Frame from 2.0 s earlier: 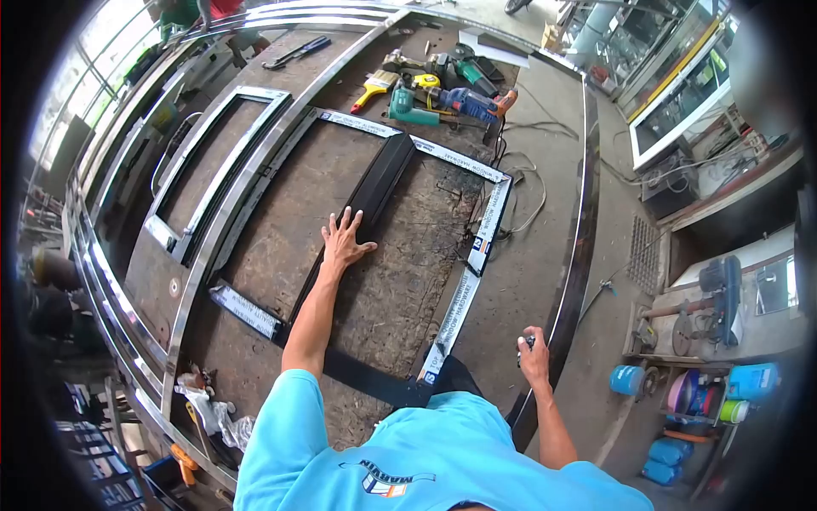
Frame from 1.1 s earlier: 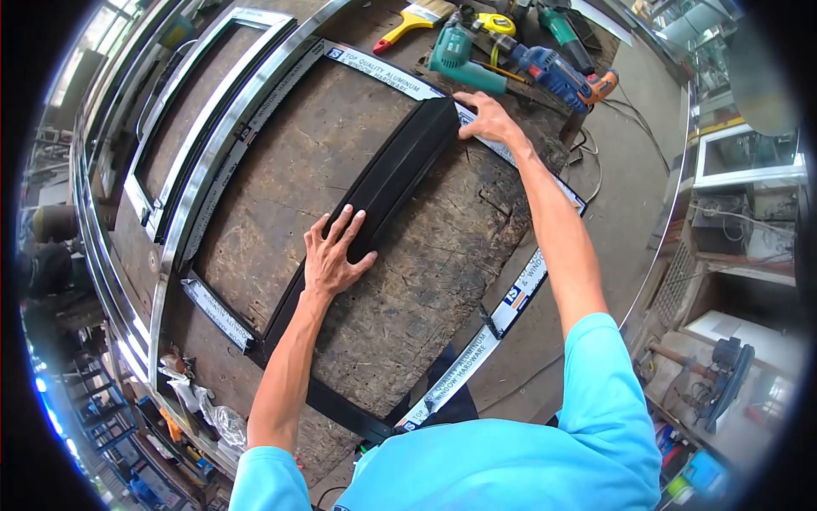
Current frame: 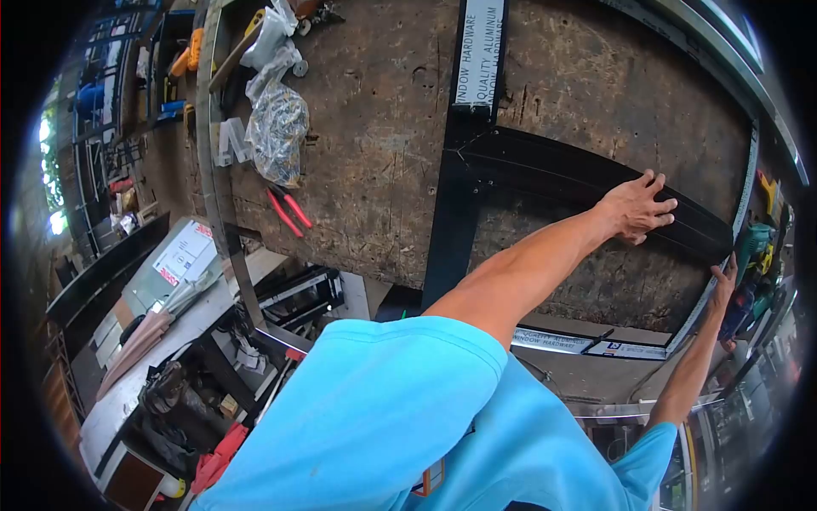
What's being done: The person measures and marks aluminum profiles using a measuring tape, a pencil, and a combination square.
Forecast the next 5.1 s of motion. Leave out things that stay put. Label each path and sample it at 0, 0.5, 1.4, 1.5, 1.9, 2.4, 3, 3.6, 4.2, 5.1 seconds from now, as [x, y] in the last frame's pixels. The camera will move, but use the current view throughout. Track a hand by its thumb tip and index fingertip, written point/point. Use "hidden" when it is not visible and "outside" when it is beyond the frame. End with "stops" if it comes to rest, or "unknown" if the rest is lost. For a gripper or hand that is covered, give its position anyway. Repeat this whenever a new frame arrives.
yellow pencil: [742, 280] [742, 280] [742, 280] [742, 280] [742, 280] [745, 268] [763, 313] [763, 315] [762, 318] [657, 281]
black aluminum profile with pointed ends: [600, 183] [603, 183] [626, 173] [627, 166] [628, 168] [620, 177] [619, 169] stops
left hand: [646, 236]/[671, 217] [644, 236]/[671, 217] [642, 237]/[678, 225] [643, 238]/[677, 225] [644, 240]/[678, 226] [654, 248]/[677, 224] [651, 242]/[680, 224] [661, 256]/[687, 234] [699, 339]/[694, 312] [648, 291]/[650, 278]
right hand: [714, 268]/[730, 249] [712, 272]/[729, 251] [708, 266]/[731, 253] [708, 266]/[731, 253] [708, 265]/[731, 252] [737, 280]/[741, 277] [760, 309]/[763, 302] [764, 232]/[764, 255] [755, 324]/[753, 320] [768, 260]/[768, 276]

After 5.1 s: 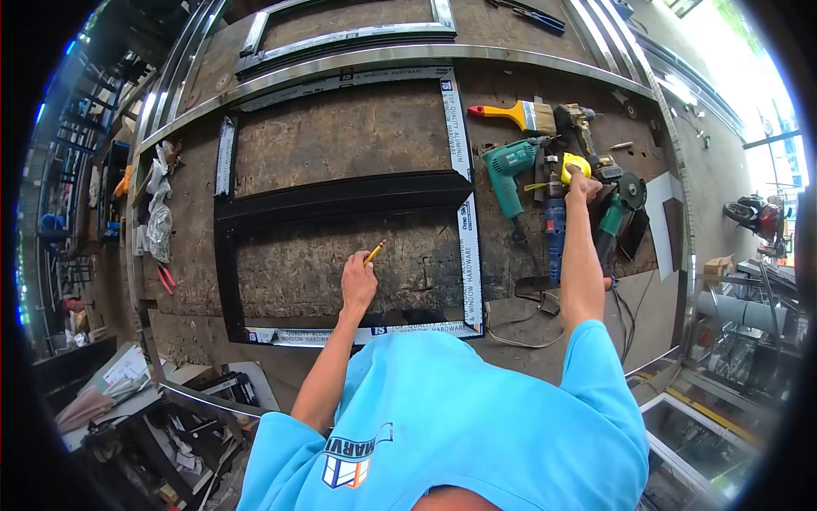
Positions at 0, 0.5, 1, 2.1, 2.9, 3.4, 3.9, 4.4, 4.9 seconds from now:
yellow tape measure: [576, 167] [509, 237] [349, 275] [316, 244] stops
yellow pencil: [374, 252] [406, 240] [320, 260] [286, 223] stops
left hand: [370, 263]/[367, 253] [413, 249]/[426, 258] [333, 258]/[338, 266] [294, 232]/[293, 203] stops
right hand: [566, 166]/[592, 182] [509, 250]/[527, 225] [374, 254]/[381, 224] [460, 214]/[469, 181] [457, 216]/[480, 187] stops

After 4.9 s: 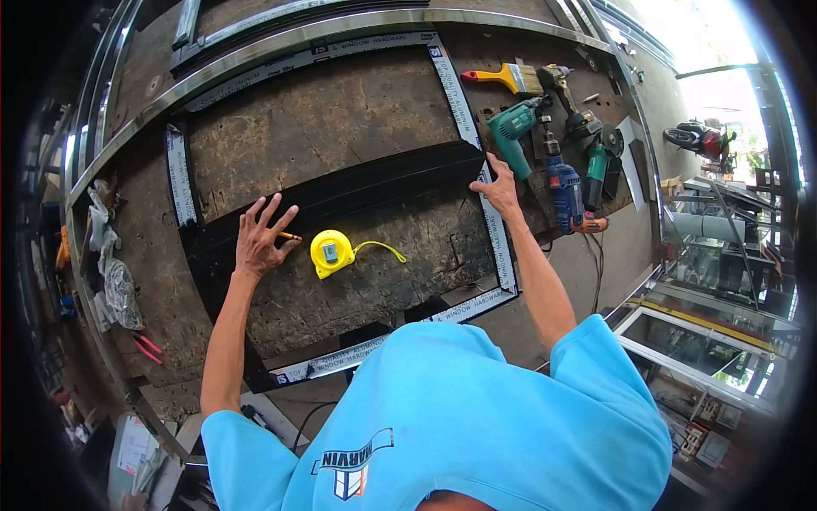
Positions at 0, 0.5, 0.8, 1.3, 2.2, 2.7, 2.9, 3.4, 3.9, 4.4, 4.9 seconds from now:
black aluminum profile with pointed ends: [342, 190] [362, 186] [353, 189] [339, 195] [275, 214] [275, 210] [275, 208] [233, 240] [236, 236] [294, 205] [319, 206]
left hand: [296, 242]/[296, 207] [299, 241]/[298, 207] [300, 238]/[298, 206] [297, 243]/[298, 207] [290, 242]/[287, 213] [292, 241]/[289, 213] [293, 242]/[289, 212] [288, 239]/[282, 222] [292, 239]/[283, 218] [295, 239]/[297, 210] [291, 244]/[295, 208]
right hand: [472, 186]/[489, 153] [473, 187]/[494, 156] [473, 187]/[497, 155] [473, 183]/[486, 152] [335, 226]/[318, 197] [333, 226]/[313, 192] [336, 225]/[315, 192] [190, 259]/[184, 258] [190, 259]/[186, 258] [219, 226]/[216, 205] [331, 282]/[337, 228]

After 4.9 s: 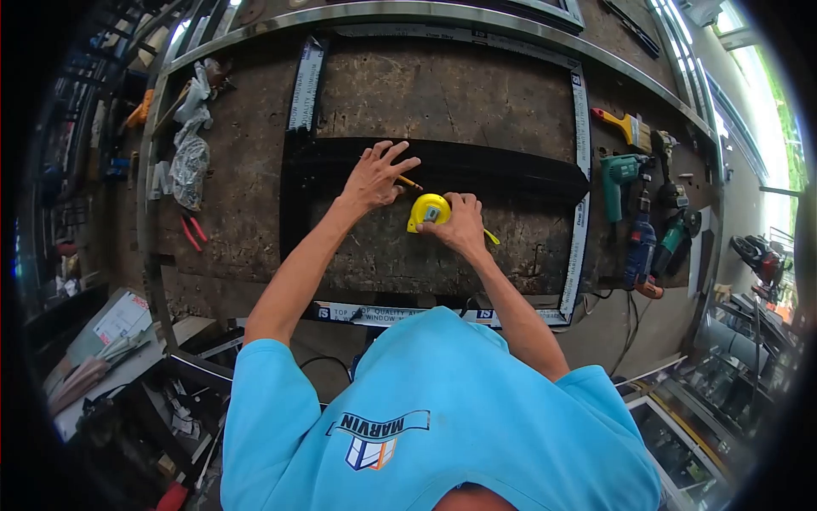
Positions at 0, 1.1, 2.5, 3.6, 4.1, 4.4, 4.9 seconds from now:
yellow tape measure: [429, 212] [340, 182] [470, 160] [499, 160] stops
yellow pencil: [408, 183] [353, 214] [486, 156] hidden [512, 125] [352, 130] [359, 135]
left hand: [396, 191]/[417, 159] [316, 174]/[346, 164] [281, 155]/[282, 151] [444, 181]/[433, 154] [455, 167]/[451, 157] stops
right hand: [422, 240]/[447, 194] [349, 205]/[344, 153] [471, 173]/[473, 141] [501, 173]/[503, 146] [481, 105]/[481, 108] [331, 123]/[334, 133] [340, 140]/[337, 142]

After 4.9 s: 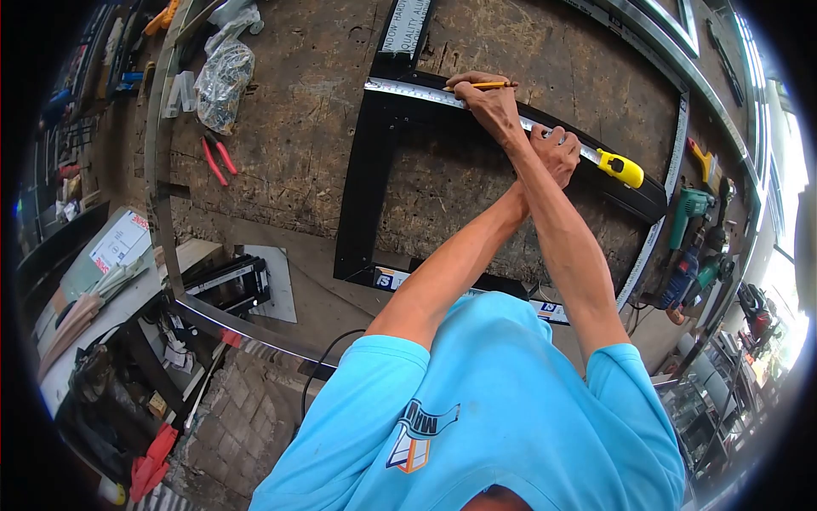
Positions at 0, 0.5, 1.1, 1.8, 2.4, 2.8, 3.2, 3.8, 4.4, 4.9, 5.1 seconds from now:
yellow tape measure: [620, 167] [620, 168] [621, 168] [620, 168] [620, 168] [606, 162] [618, 167] [597, 260] [614, 269] [576, 178] [573, 178]
yellow pencil: [483, 86] [480, 86] [481, 87] [481, 88] [482, 88] [629, 160] [640, 172] [618, 275] [656, 251] [687, 201] [682, 202]
left hand: [573, 161]/[572, 143] [573, 160]/[572, 144] [573, 161]/[572, 144] [574, 160]/[573, 143] [575, 159]/[573, 143] [569, 154]/[569, 145] [573, 156]/[574, 144] [589, 219]/[589, 222] [653, 272]/[631, 228] [612, 161]/[599, 146] [606, 162]/[594, 149]
right hand: [459, 85]/[449, 84] [457, 87]/[448, 87] [456, 88]/[448, 88] [455, 89]/[448, 87] [457, 88]/[448, 87] [604, 138]/[620, 123] [609, 176]/[628, 155] [605, 289]/[612, 259] [643, 268]/[639, 255] [680, 202]/[675, 202] [676, 201]/[673, 200]

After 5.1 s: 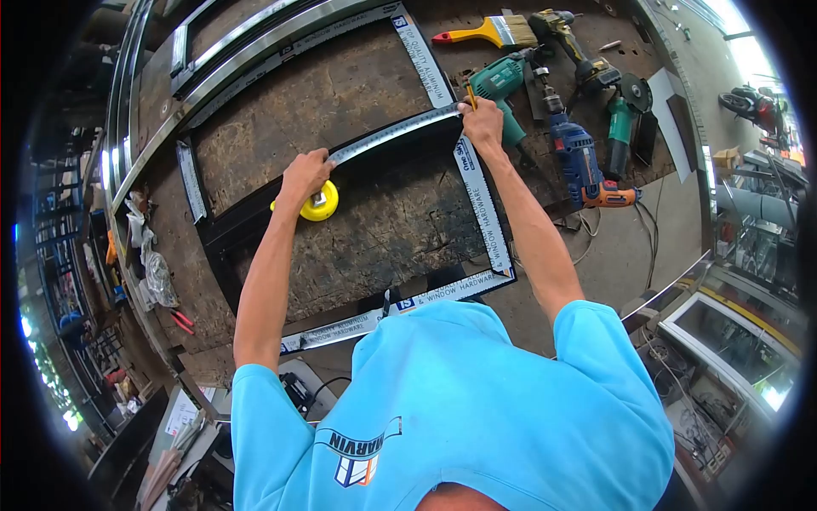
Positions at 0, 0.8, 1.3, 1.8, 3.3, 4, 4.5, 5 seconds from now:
yellow tape measure: [318, 201] [318, 196] [314, 195] [312, 197] [312, 199] [334, 277] [335, 276] [330, 271]
yellow pencil: [471, 96] [462, 104] [436, 106] [433, 116] [497, 113] [644, 343] [511, 99] [501, 102]
left hand: [332, 162]/[324, 161] [327, 161]/[320, 163] [329, 161]/[322, 163] [329, 161]/[322, 164] [336, 161]/[327, 165] [302, 249]/[285, 255] [318, 261]/[300, 253] [343, 248]/[329, 238]
right hand: [458, 104]/[463, 104] [457, 107]/[464, 105] [413, 108]/[411, 109] [415, 124]/[413, 125] [477, 107]/[467, 106] [679, 359]/[578, 434] [524, 103]/[530, 98] [483, 119]/[527, 86]

